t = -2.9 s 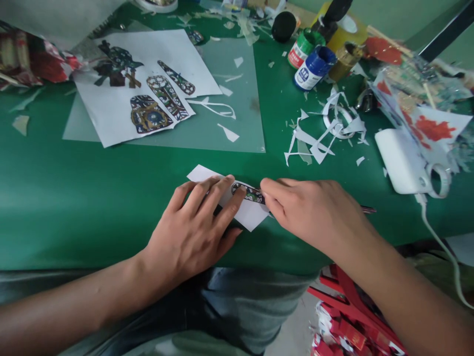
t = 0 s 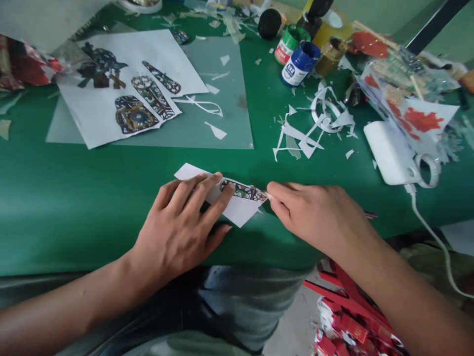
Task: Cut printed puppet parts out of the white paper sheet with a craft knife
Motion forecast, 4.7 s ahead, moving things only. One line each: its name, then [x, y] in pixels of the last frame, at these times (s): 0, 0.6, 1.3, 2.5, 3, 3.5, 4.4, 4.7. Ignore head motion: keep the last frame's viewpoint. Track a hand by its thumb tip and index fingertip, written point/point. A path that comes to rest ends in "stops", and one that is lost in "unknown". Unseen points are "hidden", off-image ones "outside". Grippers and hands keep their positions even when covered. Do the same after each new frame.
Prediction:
craft knife: [370, 216] [325, 214] hidden hidden hidden hidden hidden hidden
narrow printed puppet part: [244, 191] [238, 202] hidden hidden hidden hidden hidden hidden
white paper piece: [228, 204] [222, 213] hidden hidden hidden hidden hidden hidden
left hand: [225, 220]/[232, 190] [209, 196]/[223, 201] unknown
right hand: [279, 196]/[286, 209] [303, 215]/[295, 211] unknown

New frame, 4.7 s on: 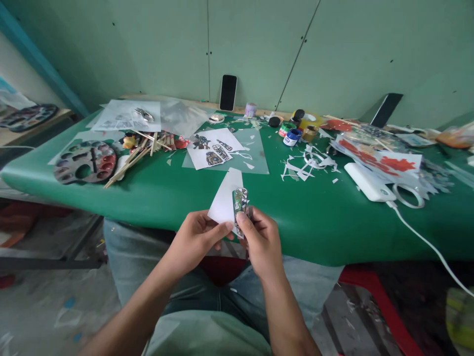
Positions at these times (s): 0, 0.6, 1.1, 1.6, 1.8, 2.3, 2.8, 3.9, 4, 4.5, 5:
craft knife: [250, 213] [251, 179] [249, 161] [253, 181] [251, 182] [247, 182] [248, 181] [250, 180] [256, 176] [281, 178] [280, 174]
narrow printed puppet part: [240, 210] [242, 176] [238, 179] [233, 185] [234, 185] [233, 185] [234, 185] [234, 185] [232, 182] stops
white paper piece: [224, 201] [231, 176] [229, 183] [240, 194] [241, 194] [240, 192] [240, 193] [240, 192] [237, 192] [224, 183] [223, 185]
left hand: [240, 227]/[231, 230] [235, 180]/[226, 160] [228, 181]/[236, 181] [236, 193]/[241, 187] [235, 193]/[239, 185] [234, 193]/[238, 183] [234, 193]/[238, 183] [233, 192]/[239, 183] [229, 189]/[239, 184] [225, 185]/[234, 184] [225, 189]/[236, 184]
right hand: [237, 212]/[242, 230] [239, 180]/[250, 194] [248, 162]/[252, 169] [249, 178]/[253, 183] [245, 179]/[247, 185] [244, 179]/[246, 185] [244, 179]/[247, 186] [248, 177]/[251, 183] [250, 175]/[253, 181] [246, 183]/[251, 189] [246, 180]/[250, 188]

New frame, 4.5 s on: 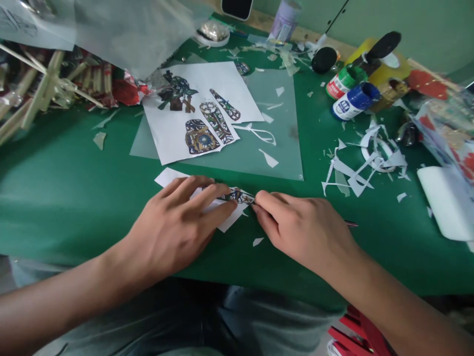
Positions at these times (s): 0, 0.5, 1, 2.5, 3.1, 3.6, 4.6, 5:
craft knife: [350, 224] [346, 213] [346, 212] [282, 213] [335, 255] [372, 259] [335, 204] [265, 205]
narrow printed puppet part: [233, 195] [231, 195] [230, 195] [234, 198] [229, 199] [204, 183] [227, 182] [236, 221]
white paper piece: [216, 206] [215, 207] [214, 206] [226, 210] [224, 224] [212, 226] [299, 196] [296, 192]
left hand: [219, 213]/[237, 205] [219, 217]/[240, 207] [218, 217]/[240, 207] [222, 206]/[247, 207] [222, 204]/[232, 195] [206, 183]/[213, 180] [228, 192]/[231, 174] [235, 234]/[239, 213]
right hand: [262, 206]/[268, 217] [262, 201]/[266, 214] [262, 202]/[263, 214] [271, 207]/[276, 219] [251, 241]/[244, 239] [273, 232]/[269, 234] [318, 201]/[319, 202] [253, 201]/[255, 206]

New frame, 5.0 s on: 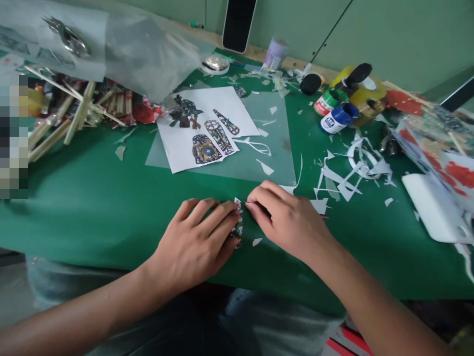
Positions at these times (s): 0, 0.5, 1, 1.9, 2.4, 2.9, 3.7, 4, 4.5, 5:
craft knife: [263, 208] [268, 211] [273, 211] [266, 212] [263, 213] [263, 213] [330, 224] [337, 227] [266, 215] [261, 213]
narrow printed puppet part: [238, 222] [234, 216] [241, 219] [228, 203] [230, 203] [229, 203] [233, 204] [232, 205] [230, 199] [230, 199]
left hand: [237, 233]/[240, 215] [220, 228]/[239, 222] [225, 228]/[242, 224] [221, 222]/[240, 213] [220, 224]/[241, 214] [219, 224]/[240, 214] [220, 225]/[241, 214] [219, 224]/[241, 214] [217, 220]/[233, 220] [213, 222]/[234, 221]
right hand: [252, 203]/[254, 209] [257, 206]/[257, 211] [264, 208]/[264, 214] [257, 206]/[254, 215] [254, 206]/[249, 213] [254, 206]/[250, 214] [256, 208]/[259, 222] [261, 211]/[265, 224] [256, 208]/[252, 217] [248, 208]/[246, 216]

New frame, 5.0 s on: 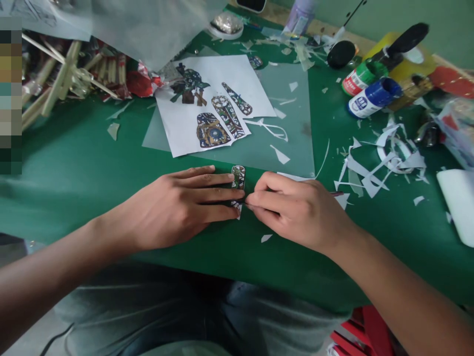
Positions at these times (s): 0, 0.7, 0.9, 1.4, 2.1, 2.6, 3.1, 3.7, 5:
craft knife: [273, 206] [343, 189] [350, 193] [274, 217] [269, 207] [276, 209] [277, 206] [274, 207] [351, 204]
narrow printed puppet part: [238, 189] [238, 188] [238, 188] [232, 189] [228, 201] [237, 187] [232, 203] [232, 202] [228, 202]
left hand: [218, 214]/[241, 214] [217, 211]/[242, 211] [215, 212]/[241, 212] [219, 212]/[240, 207] [224, 218]/[241, 206] [224, 210]/[241, 206] [227, 216]/[245, 205] [225, 213]/[245, 204] [219, 212]/[244, 203]
right hand: [257, 200]/[254, 209] [262, 199]/[257, 211] [266, 199]/[263, 210] [263, 208]/[253, 210] [257, 197]/[257, 209] [264, 202]/[256, 208] [268, 198]/[260, 204] [265, 198]/[260, 207] [268, 197]/[263, 208]

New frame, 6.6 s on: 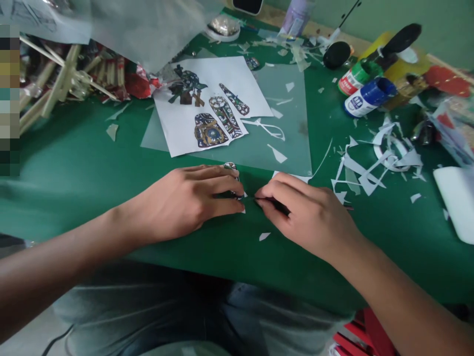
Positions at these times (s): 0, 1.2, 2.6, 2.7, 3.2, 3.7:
craft knife: [277, 204] [288, 197] [279, 203] stops
narrow printed puppet part: [236, 186] [252, 192] [238, 196] [237, 196] [238, 187] [240, 185]
left hand: [225, 202]/[243, 209] [236, 200]/[248, 197] [229, 210]/[246, 206] [227, 213]/[247, 204] [222, 206]/[249, 206] [219, 202]/[248, 205]
right hand: [265, 199]/[261, 203] [275, 187]/[268, 195] [267, 197]/[262, 205] [267, 197]/[263, 205] [272, 195]/[264, 203] [272, 200]/[264, 207]

